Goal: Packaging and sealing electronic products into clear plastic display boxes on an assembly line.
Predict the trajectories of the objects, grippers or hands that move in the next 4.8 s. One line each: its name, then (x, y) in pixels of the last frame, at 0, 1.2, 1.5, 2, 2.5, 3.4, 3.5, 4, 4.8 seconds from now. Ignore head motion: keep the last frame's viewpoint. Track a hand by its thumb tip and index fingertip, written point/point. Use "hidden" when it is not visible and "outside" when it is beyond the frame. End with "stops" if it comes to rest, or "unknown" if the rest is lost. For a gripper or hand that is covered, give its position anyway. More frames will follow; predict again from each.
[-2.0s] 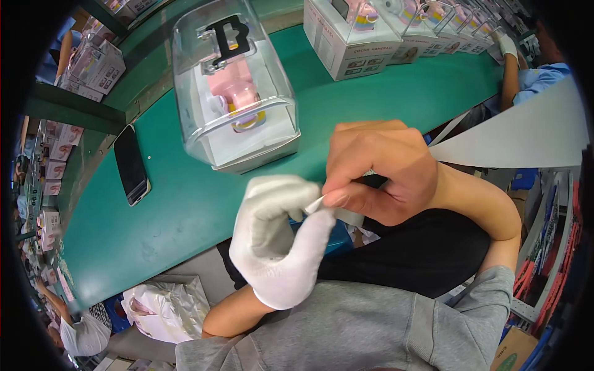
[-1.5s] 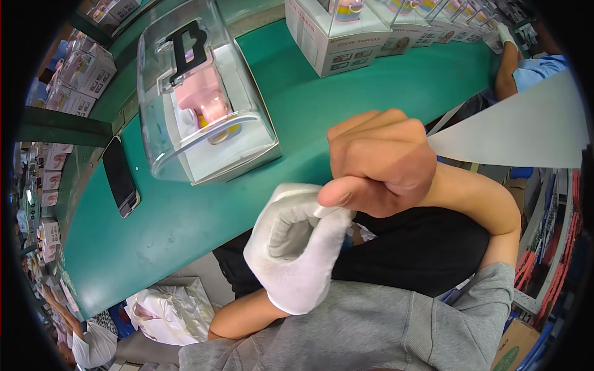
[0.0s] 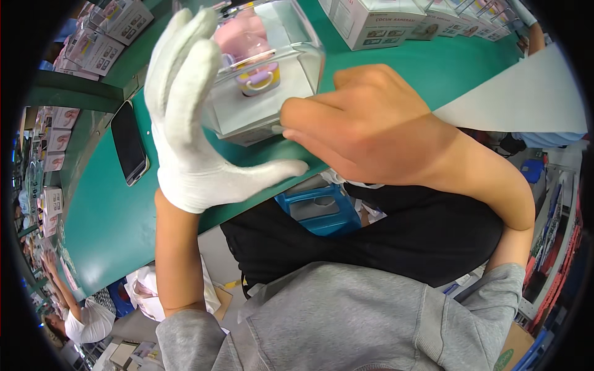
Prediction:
white sticker backing strip: (327, 174) (352, 117) (347, 121) (314, 103) (312, 125) (280, 121) (272, 135) (263, 190) (251, 169)
clear-lidded toy camera box: (258, 72) (242, 43) (287, 7) outside outside stops
clear-lidded toy camera box: hidden hidden hidden hidden outside (180, 52) (170, 53) (160, 78) (160, 78)
left hand: (294, 145)/(220, 19) (281, 104)/(211, 45) (304, 52)/outside (365, 22)/outside (153, 4)/outside (194, 110)/(188, 105) (218, 132)/(212, 127) (274, 197)/(265, 186) (258, 185)/(243, 177)
right hand: (307, 133)/(315, 128) (350, 125)/(368, 123) (351, 126)/(361, 124) (317, 115)/(336, 114) (318, 130)/(338, 127) (289, 134)/(307, 127) (278, 151)/(297, 136) (262, 207)/(267, 188) (241, 196)/(256, 179)

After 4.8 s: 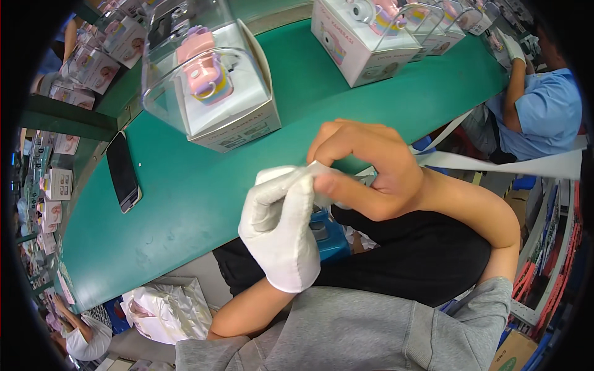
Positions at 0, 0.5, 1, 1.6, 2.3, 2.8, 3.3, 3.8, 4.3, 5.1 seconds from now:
white sticker backing strip: (316, 170) (295, 143) (292, 151) (305, 109) (370, 100) (330, 176) (338, 170) (283, 190) (258, 249) (274, 258)
clear-lidded toy camera box: (212, 74) (238, 63) (230, 63) (222, 72) (299, 23) (285, 30) stops
clear-lidded toy camera box: hidden hidden hidden hidden hidden outside outside (148, 150) (137, 155) (137, 155)
left hand: (313, 190)/(301, 180) (257, 120)/(216, 5) (247, 111)/(211, 21) (240, 94)/(190, 32) (269, 71)/(245, 40) outside (183, 25)/(174, 26) (176, 220)/(168, 217) (253, 262)/(246, 256) (298, 260)/(287, 261)
right hand: (311, 193)/(325, 177) (290, 118)/(290, 113) (276, 110)/(283, 106) (317, 111)/(328, 102) (384, 106)/(394, 97) (355, 177)/(369, 166) (354, 172)/(367, 165) (304, 192)/(319, 183) (263, 269)/(265, 256) (273, 256)/(320, 229)

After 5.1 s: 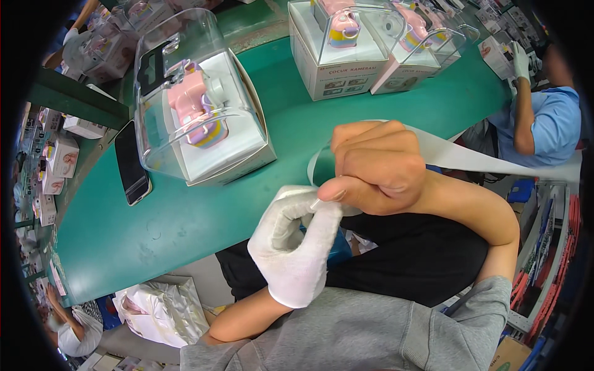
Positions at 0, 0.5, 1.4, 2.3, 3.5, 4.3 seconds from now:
white sticker backing strip: (317, 202) (307, 208) (258, 191) (249, 165) (332, 141) (332, 161)
clear-lidded toy camera box: (202, 107) (202, 107) (202, 107) (213, 115) (258, 46) (261, 48)
left hand: (334, 207)/(326, 205) (309, 214)/(299, 209) (259, 235)/(177, 208) (231, 160)/(174, 123) (247, 108)/(223, 66) outside
right hand: (320, 196)/(354, 183) (310, 218)/(317, 208) (270, 194)/(276, 186) (264, 165)/(266, 167) (335, 147)/(363, 154) (335, 168)/(360, 167)

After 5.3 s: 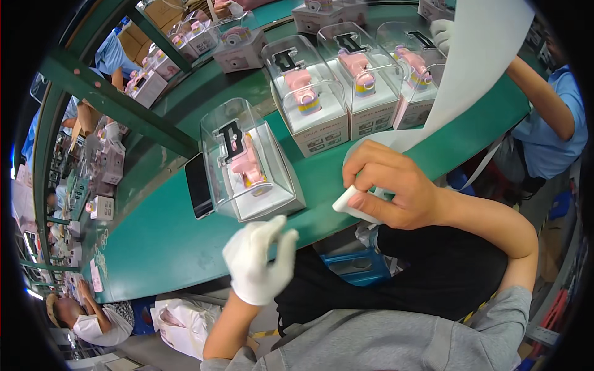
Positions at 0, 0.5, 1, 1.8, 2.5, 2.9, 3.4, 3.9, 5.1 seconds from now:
white sticker backing strip: (346, 200) (341, 229) (354, 211) (362, 164) (377, 166) (407, 160) (461, 91) (514, 83) (416, 169)
clear-lidded toy camera box: (414, 76) (414, 76) (414, 76) (414, 76) (414, 76) (414, 76) (442, 67) (501, 66) (502, 66)
clear-lidded toy camera box: (362, 79) (362, 79) (362, 79) (362, 79) (362, 79) (362, 79) (397, 68) (481, 60) (484, 59)
clear-lidded toy camera box: (306, 95) (306, 95) (306, 95) (306, 95) (306, 95) (306, 95) (346, 78) (460, 58) (467, 57)
clear-lidded toy camera box: (251, 162) (251, 162) (251, 162) (243, 169) (248, 165) (245, 153) (294, 105) (439, 55) (437, 59)
clear-lidded toy camera box: hidden hidden hidden hidden hidden hidden hidden (298, 14) (360, 109)
left hand: (290, 231)/(283, 221) (345, 235)/(339, 227) (365, 227)/(355, 218) (274, 220)/(225, 163) (274, 201)/(229, 170) (265, 190)/(215, 160) (307, 150)/(267, 113) (435, 72)/(416, 45) (367, 179)/(362, 172)
right hand: (349, 204)/(362, 197) (347, 234)/(354, 222) (353, 223)/(369, 205) (294, 222)/(301, 216) (298, 211)/(312, 209) (318, 199)/(341, 196) (462, 69)/(460, 79) (516, 65)/(510, 63) (420, 176)/(429, 171)

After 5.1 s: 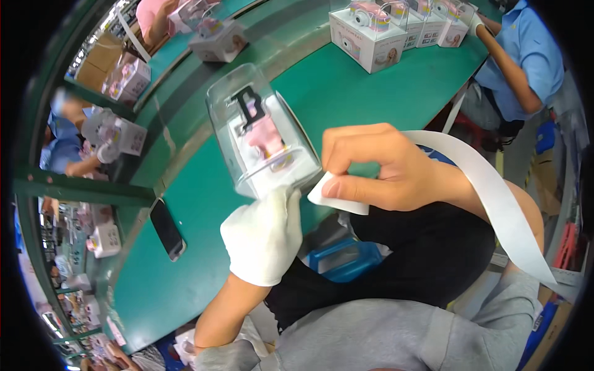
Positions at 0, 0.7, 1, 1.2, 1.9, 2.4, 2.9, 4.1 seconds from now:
white sticker backing strip: (323, 191) (333, 232) (362, 214) (359, 216) (331, 208) (315, 193) (333, 176) (347, 163)
clear-lidded toy camera box: (263, 134) (270, 136) (270, 136) (270, 136) (270, 136) (271, 136) (269, 131) (340, 47)
left hand: (294, 199)/(285, 194) (343, 240)/(334, 233) (365, 230)/(354, 221) (362, 225)/(352, 218) (334, 222)/(320, 214) (305, 197)/(254, 141) (300, 180)/(247, 138) (155, 112)/(140, 118)
right hand: (329, 198)/(342, 187) (329, 239)/(339, 226) (347, 234)/(380, 210) (351, 231)/(376, 210) (327, 218)/(332, 208) (323, 193)/(324, 191) (342, 178)/(355, 176) (358, 165)/(369, 153)

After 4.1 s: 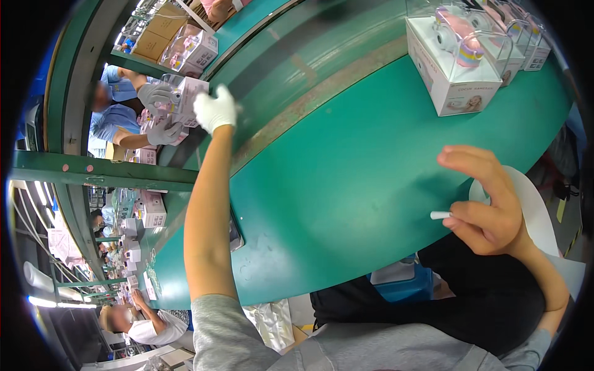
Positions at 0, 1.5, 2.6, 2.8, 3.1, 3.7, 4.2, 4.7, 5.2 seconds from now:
white sticker backing strip: (441, 215) (408, 204) (401, 229) (340, 261) (253, 272) (266, 243) (271, 243) (313, 127) (335, 135)
clear-lidded toy camera box: (184, 100) (171, 102) (285, 171) (281, 181) (257, 242) (227, 232) (210, 210) (270, 179) (273, 185)
left hand: (223, 87)/(205, 90) (197, 94)/(190, 90) (249, 219)/(235, 204) (260, 222)/(252, 202) (272, 222)/(264, 204) (266, 214)/(262, 204) (279, 203)/(271, 195) (319, 208)/(287, 159) (320, 226)/(264, 167)
right hand: (450, 221)/(466, 213) (411, 206)/(419, 203) (411, 234)/(417, 230) (350, 260)/(360, 256) (258, 276)/(272, 270) (258, 248)/(261, 219) (268, 265)/(273, 222) (262, 79)/(263, 94) (293, 74)/(305, 87)

